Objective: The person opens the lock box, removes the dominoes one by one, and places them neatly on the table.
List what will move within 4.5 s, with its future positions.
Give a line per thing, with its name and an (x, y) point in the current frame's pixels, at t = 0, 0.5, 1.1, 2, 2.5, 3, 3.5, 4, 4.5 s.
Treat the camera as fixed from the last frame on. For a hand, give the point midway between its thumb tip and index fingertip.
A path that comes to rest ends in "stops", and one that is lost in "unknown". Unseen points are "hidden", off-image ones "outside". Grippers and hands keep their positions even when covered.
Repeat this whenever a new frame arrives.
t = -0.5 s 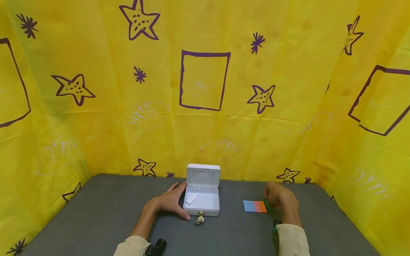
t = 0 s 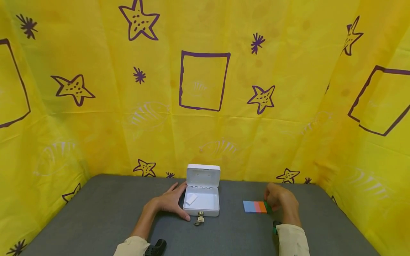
white domino: (192, 199) (192, 199) (192, 199) (192, 199) (192, 199) (194, 200) (195, 201) (198, 197) (205, 190)
right hand: (268, 204) (268, 206) (260, 196) (221, 195) (199, 198) (189, 205) (194, 206) (195, 199) (201, 194)

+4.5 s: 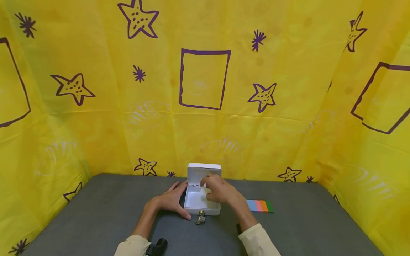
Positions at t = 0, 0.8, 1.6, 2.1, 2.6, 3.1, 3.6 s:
white domino: (206, 189) (214, 187) (236, 183) (251, 182) (270, 191) (277, 204) (274, 207)
right hand: (201, 193) (212, 188) (232, 182) (248, 181) (269, 189) (276, 203) (275, 204)

